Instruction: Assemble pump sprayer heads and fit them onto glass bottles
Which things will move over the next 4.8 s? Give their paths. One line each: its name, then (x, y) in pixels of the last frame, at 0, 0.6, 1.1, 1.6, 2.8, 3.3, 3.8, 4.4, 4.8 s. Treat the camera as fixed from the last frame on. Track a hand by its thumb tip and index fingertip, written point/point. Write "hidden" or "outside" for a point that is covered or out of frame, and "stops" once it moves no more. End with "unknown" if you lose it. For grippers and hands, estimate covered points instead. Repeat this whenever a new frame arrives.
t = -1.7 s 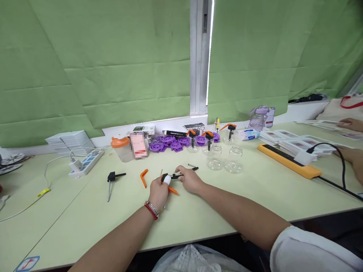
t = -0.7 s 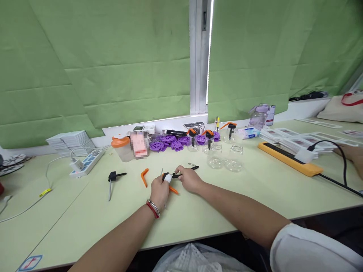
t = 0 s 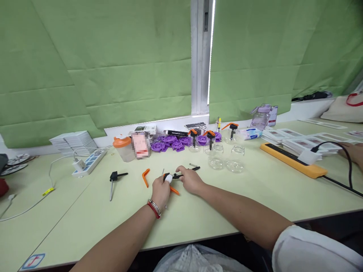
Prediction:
black pump head with metal nozzle: (167, 176) (166, 177) (172, 182) (177, 176) hidden hidden hidden hidden hidden
black plastic pump tube: (178, 176) (178, 176) (191, 175) (195, 176) (197, 174) stops
orange trigger lever: (174, 190) (173, 191) (175, 199) (179, 189) hidden (180, 187) stops
left hand: (171, 176)/(170, 183) (171, 175)/(172, 180) (176, 183)/(173, 184) (181, 177)/(177, 177) (182, 177)/(184, 180) (182, 166)/(183, 168) (188, 163)/(190, 165) (185, 161)/(188, 163) (185, 161)/(187, 162)
right hand: (182, 178)/(177, 174) (183, 178)/(179, 177) (193, 177)/(192, 176) (198, 178)/(196, 176) (200, 175)/(197, 174) (198, 175)/(192, 169) (197, 175)/(191, 160) stops

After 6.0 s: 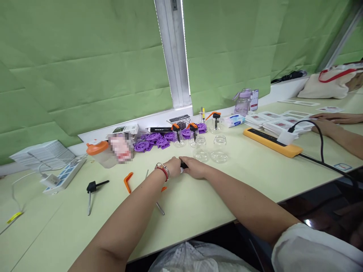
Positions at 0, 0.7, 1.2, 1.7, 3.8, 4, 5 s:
left hand: (181, 172)/(180, 168) (182, 170)/(182, 167) (177, 170)/(178, 166) (178, 171)/(180, 166) (153, 169)/(158, 168) (144, 175)/(149, 172) (134, 178)/(135, 178)
right hand: (184, 171)/(177, 161) (186, 170)/(183, 165) (186, 170)/(181, 160) (186, 170)/(183, 164) (172, 170)/(172, 172) (172, 169)/(171, 171) (171, 169)/(167, 166)

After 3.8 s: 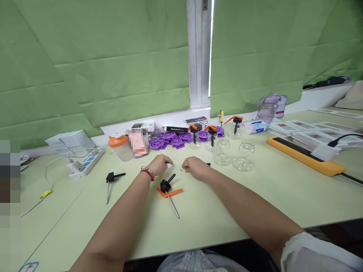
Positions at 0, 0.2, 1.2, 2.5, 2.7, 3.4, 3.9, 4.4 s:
black pump head with metal nozzle: (166, 186) (166, 186) (166, 186) (167, 185) (167, 181) (168, 165) (176, 185) (174, 187)
orange trigger lever: hidden hidden (149, 171) (161, 169) stops
orange trigger lever: (169, 194) (169, 194) (169, 194) (171, 194) (171, 190) (169, 183) (165, 202) (159, 205)
left hand: (168, 167)/(173, 166) (159, 172)/(164, 169) (150, 173)/(150, 174) (138, 171)/(139, 166) (138, 165)/(138, 163) (175, 170)/(172, 169) (181, 196)/(176, 192) (172, 204)/(178, 193)
right hand: (187, 170)/(187, 172) (187, 170)/(186, 172) (186, 170)/(182, 166) (175, 179)/(173, 182) (176, 175)/(174, 179) (178, 162)/(180, 167) (175, 171)/(176, 173) (177, 162)/(179, 165)

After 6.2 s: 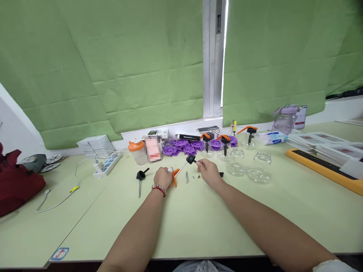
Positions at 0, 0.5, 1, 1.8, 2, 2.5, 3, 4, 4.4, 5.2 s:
black pump head with metal nozzle: (191, 159) (180, 167) (149, 169) (148, 171) (149, 171) (147, 174) stops
black pump head with orange trigger: (225, 140) (225, 140) (225, 140) (224, 138) (224, 138) (214, 129) (179, 176) stops
clear glass bottle: (225, 152) (225, 152) (225, 152) (225, 153) (224, 152) (205, 144) (182, 209) (179, 207) stops
left hand: (171, 169)/(171, 175) (178, 174)/(181, 163) (151, 175)/(149, 173) (150, 177)/(147, 177) (151, 172)/(146, 173) (178, 168)/(170, 153) (185, 192)/(189, 168) (182, 175)/(187, 177) stops
right hand: (198, 163)/(196, 166) (188, 172)/(186, 174) (189, 170)/(188, 167) (224, 142)/(225, 137) (224, 142)/(226, 137) (210, 134)/(215, 130) (200, 158)/(200, 169) (200, 167)/(202, 173) (199, 167)/(203, 174) (199, 171)/(201, 171)

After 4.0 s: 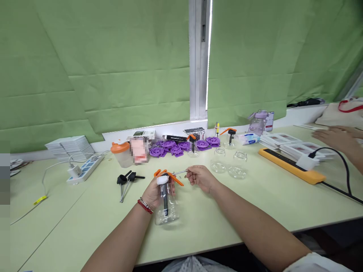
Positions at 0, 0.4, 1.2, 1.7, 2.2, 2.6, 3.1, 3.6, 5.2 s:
black pump head with orange trigger: (164, 179) (164, 179) (163, 178) (155, 174) (146, 169) (157, 175) (155, 176) (158, 178) (152, 174)
clear glass bottle: (166, 208) (166, 207) (165, 207) (161, 197) (161, 185) (178, 182) (175, 177) (179, 184) (238, 176)
left hand: (169, 176)/(174, 177) (168, 177)/(173, 178) (167, 177)/(173, 178) (157, 169)/(163, 171) (147, 164)/(154, 166) (157, 166)/(163, 171) (155, 165)/(158, 174) (157, 166)/(159, 175) (151, 167)/(147, 172)
right hand: (186, 167)/(188, 173) (186, 167)/(189, 174) (185, 171)/(187, 171) (190, 177)/(188, 180) (183, 172)/(185, 177) (182, 171)/(179, 171) (179, 184)/(178, 162) (182, 172)/(177, 169) (233, 184)/(243, 172)

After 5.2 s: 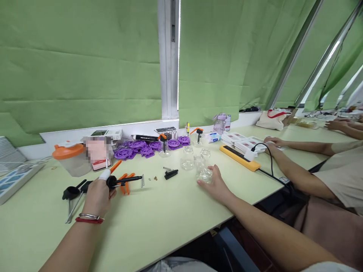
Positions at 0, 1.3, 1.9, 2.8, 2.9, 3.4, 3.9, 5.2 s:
black pump head with orange trigger: (112, 182) (135, 189) (142, 193) (140, 192) stops
clear glass bottle: (204, 172) (193, 160) stops
left hand: (112, 174)/(107, 181) (127, 177)/(134, 184) (146, 194)/(142, 196) (145, 192)/(142, 196) (144, 192)/(142, 196) stops
right hand: (199, 181)/(208, 168) (161, 185)/(151, 183) (160, 192)/(157, 194) (156, 190)/(151, 187) stops

